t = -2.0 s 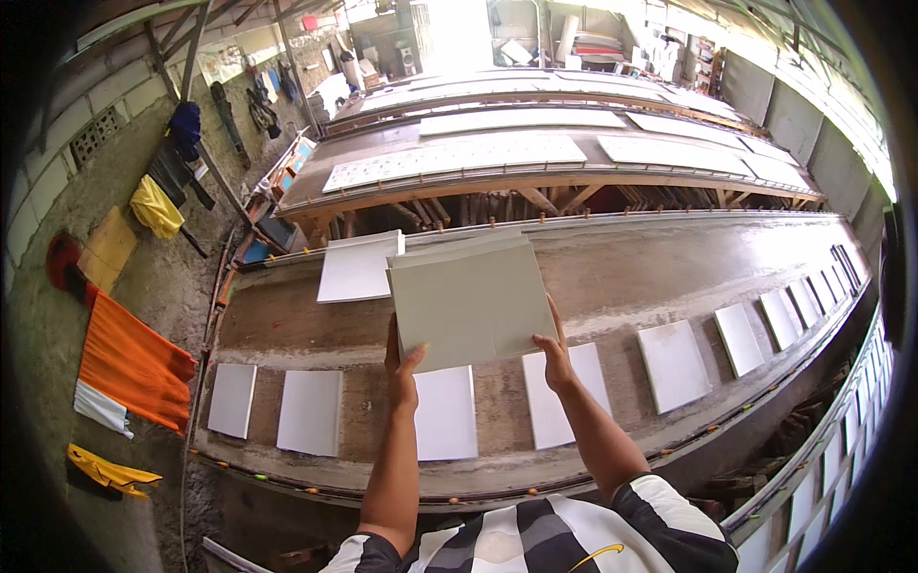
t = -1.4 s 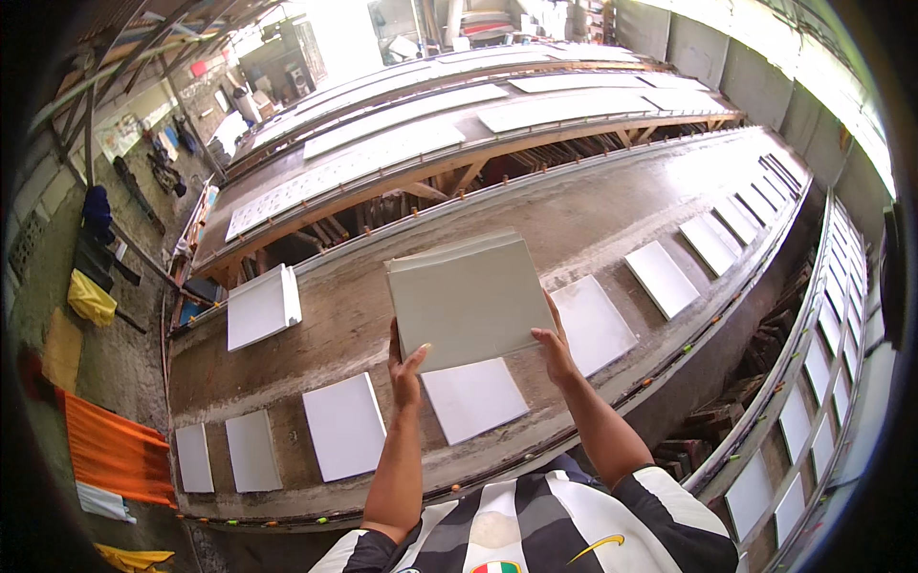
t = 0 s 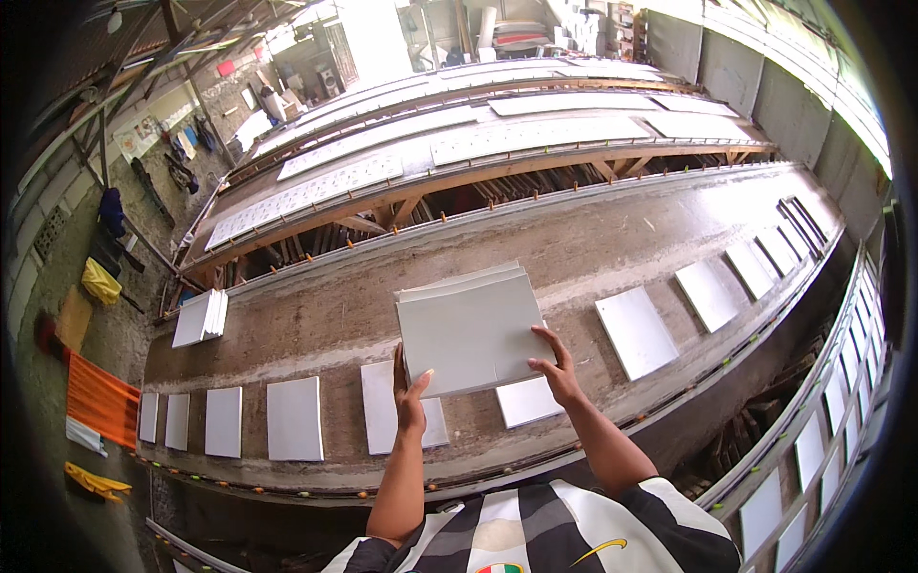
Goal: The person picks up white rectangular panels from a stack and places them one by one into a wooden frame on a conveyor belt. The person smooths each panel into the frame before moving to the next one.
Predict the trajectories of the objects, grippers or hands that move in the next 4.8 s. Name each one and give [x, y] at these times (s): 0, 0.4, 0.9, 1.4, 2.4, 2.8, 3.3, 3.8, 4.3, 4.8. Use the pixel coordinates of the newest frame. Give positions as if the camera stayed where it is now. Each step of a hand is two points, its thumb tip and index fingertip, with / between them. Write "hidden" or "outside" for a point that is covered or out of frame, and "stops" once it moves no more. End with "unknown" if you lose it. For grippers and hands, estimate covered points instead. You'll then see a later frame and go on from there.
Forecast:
stack of white panels: [472, 331] [504, 323] [560, 311] [609, 296] [669, 275] [680, 271] [701, 256] [718, 253] [726, 248] [744, 242]
left hand: [428, 375]/[403, 345] [460, 369]/[436, 337] [521, 352]/[499, 326] [584, 344]/[558, 320] [657, 315]/[630, 298] [669, 306]/[644, 288] [696, 292]/[674, 276] [714, 286]/[692, 270] [723, 277]/[705, 262] [744, 271]/[727, 260]
right hand: [530, 364]/[533, 329] [564, 354]/[565, 323] [613, 334]/[611, 308] [656, 316]/[652, 293] [705, 289]/[697, 269] [713, 290]/[707, 270] [729, 271]/[721, 253] [743, 266]/[736, 249] [750, 264]/[743, 247] [765, 253]/[757, 239]

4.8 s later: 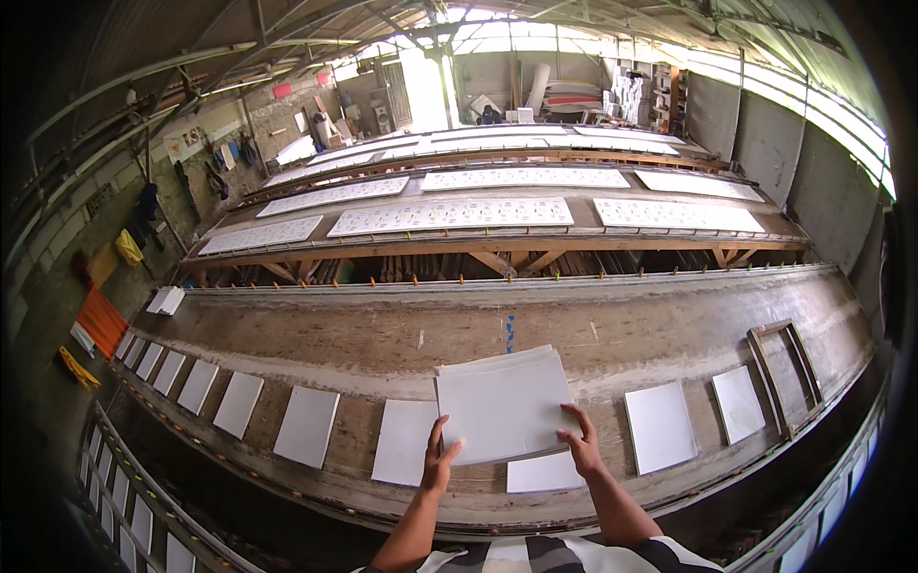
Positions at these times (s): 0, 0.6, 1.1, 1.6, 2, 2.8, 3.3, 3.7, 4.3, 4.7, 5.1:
stack of white panels: [505, 405] [509, 408] [556, 405] [601, 402] [612, 401] [654, 393] [669, 393] [686, 391] [716, 402] [710, 406] [710, 407]
left hand: [459, 443]/[446, 417] [462, 447]/[451, 416] [524, 445]/[508, 416] [579, 442]/[561, 412] [590, 442]/[573, 414] [653, 434]/[635, 411] [662, 431]/[646, 406] [688, 425]/[672, 402] [719, 431]/[707, 412] [710, 433]/[700, 413] [709, 434]/[694, 414]
right hand: [558, 434]/[561, 407] [563, 442]/[568, 414] [617, 429]/[619, 404] [661, 425]/[662, 398] [670, 425]/[672, 397] [715, 406]/[712, 383] [726, 409]/[723, 386] [740, 404]/[736, 384] [761, 413]/[756, 395] [753, 417]/[749, 399] [753, 418]/[750, 399]

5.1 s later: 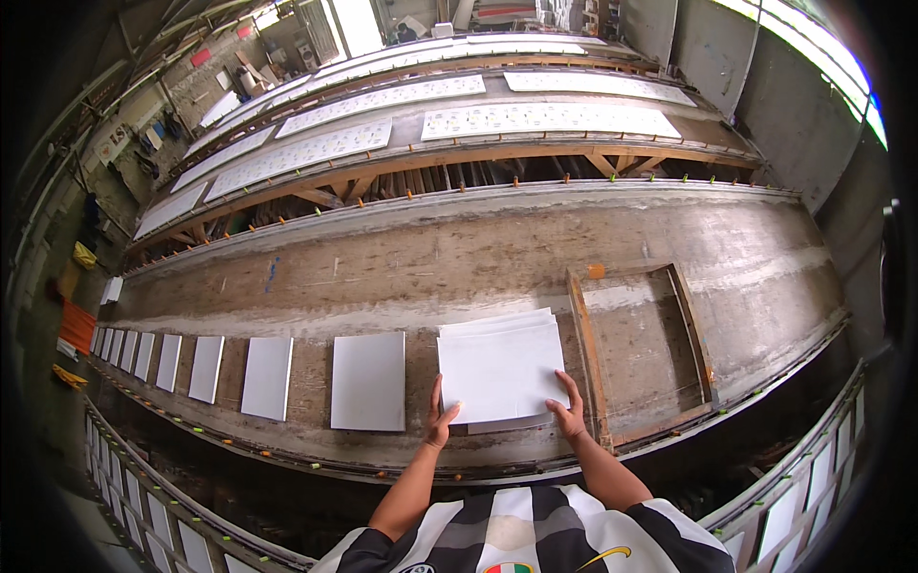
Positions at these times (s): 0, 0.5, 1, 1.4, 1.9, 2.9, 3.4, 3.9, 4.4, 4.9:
stack of white panels: [502, 367] [477, 367] stops
white rectangular panel: hidden [502, 371] [506, 363] [516, 371] [540, 370] [661, 338] [664, 342] [634, 349] [627, 357] [627, 359]
left hand: [457, 407]/[442, 376] [472, 410]/[449, 374] [470, 403]/[456, 375] [445, 387]/[434, 362] [493, 388]/[500, 382] [611, 372]/[600, 365] [609, 349]/[594, 338] [598, 379]/[559, 364] [597, 385]/[558, 367] [595, 387]/[558, 366]
right hand: [548, 403]/[557, 372] [537, 417]/[556, 378] [556, 390]/[579, 358] [593, 352]/[598, 341] [597, 344]/[598, 331] [685, 338]/[692, 329] [674, 333]/[694, 296] [640, 332]/[657, 308] [632, 340]/[648, 315] [632, 342]/[647, 318]

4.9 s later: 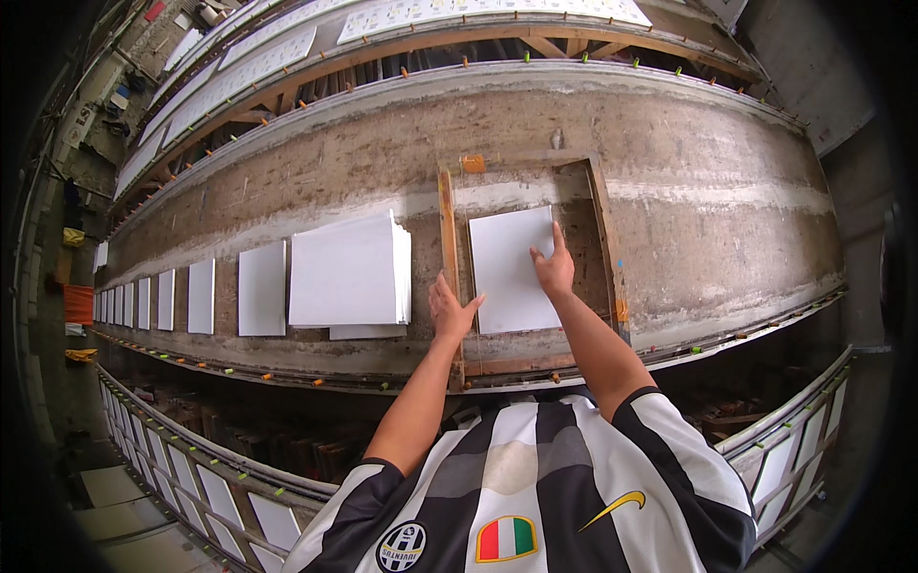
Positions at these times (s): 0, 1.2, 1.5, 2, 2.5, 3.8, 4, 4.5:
left hand: [481, 298]/[438, 272] [479, 301]/[438, 274] [479, 302]/[440, 274] [511, 248]/[498, 227] [507, 253]/[497, 230] [494, 275]/[473, 245] [465, 291]/[436, 272] [454, 293]/[432, 284]
right hand: [533, 250]/[557, 223] [528, 262]/[540, 235] [512, 271]/[523, 240] [517, 272]/[525, 242] [518, 255]/[533, 226] [565, 267]/[582, 237] [596, 283]/[617, 253] [609, 294]/[626, 262]

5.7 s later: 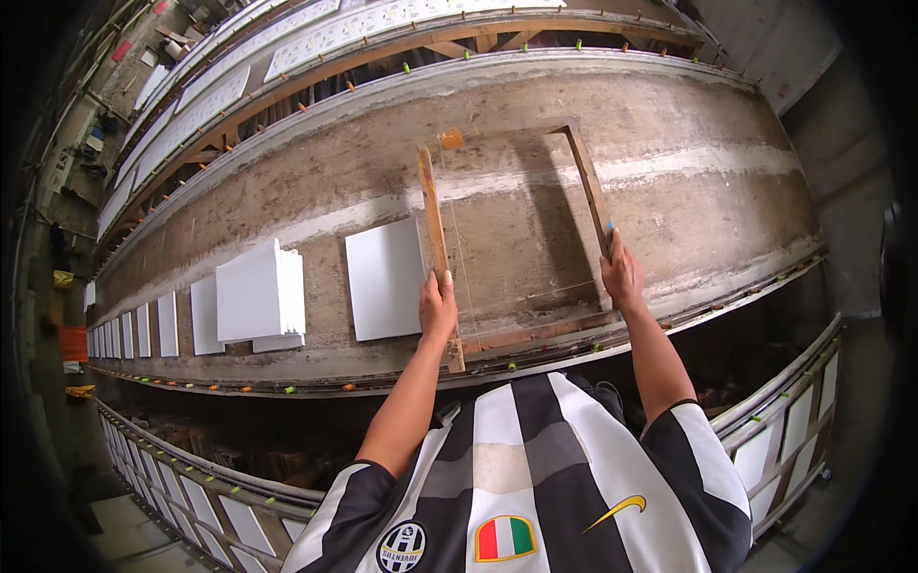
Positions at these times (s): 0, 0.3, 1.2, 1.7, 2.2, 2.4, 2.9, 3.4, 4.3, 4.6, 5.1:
white rectangular panel: hidden hidden hidden hidden [251, 298] [251, 298] [251, 296] [276, 279] [557, 226] [548, 239] [545, 243]
wooden frame: [522, 239] [543, 247] [556, 246] [557, 245] stops
left hand: [448, 276]/[431, 270] [474, 280]/[457, 272] [482, 281]/[462, 273] [486, 284]/[466, 274] [366, 293]/[362, 290] [311, 325]/[321, 328] [298, 322]/[309, 329] [317, 309]/[318, 309] [505, 269]/[488, 251] [507, 275]/[490, 264] [496, 275]/[488, 270]
right hand: [604, 259]/[618, 229] [622, 265]/[636, 235] [628, 265]/[640, 236] [630, 264]/[644, 239] [461, 280]/[461, 254] [362, 319]/[368, 304] [303, 321]/[323, 322] [340, 287]/[349, 277] [582, 223]/[595, 194] [569, 236]/[583, 207] [568, 240]/[581, 212]

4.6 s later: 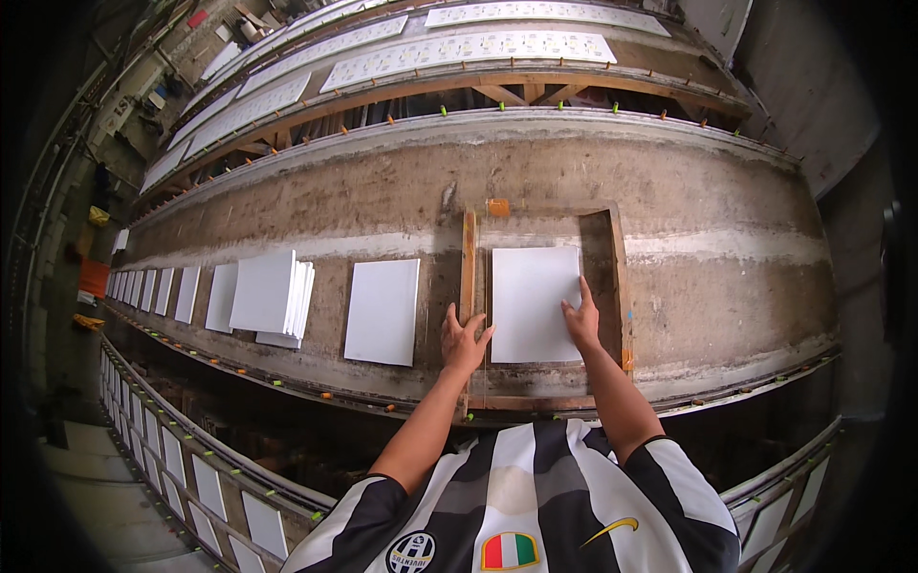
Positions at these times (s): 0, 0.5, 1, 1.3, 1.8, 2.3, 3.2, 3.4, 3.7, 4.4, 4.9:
right hand: [564, 302]/[584, 276] [561, 307]/[581, 281] [560, 308]/[581, 282] [561, 311]/[581, 286] [560, 311]/[580, 288] [560, 313]/[581, 291] [548, 321]/[559, 295] [545, 307]/[564, 282] [544, 290]/[566, 264] [543, 331]/[548, 322] [543, 261]/[551, 272]

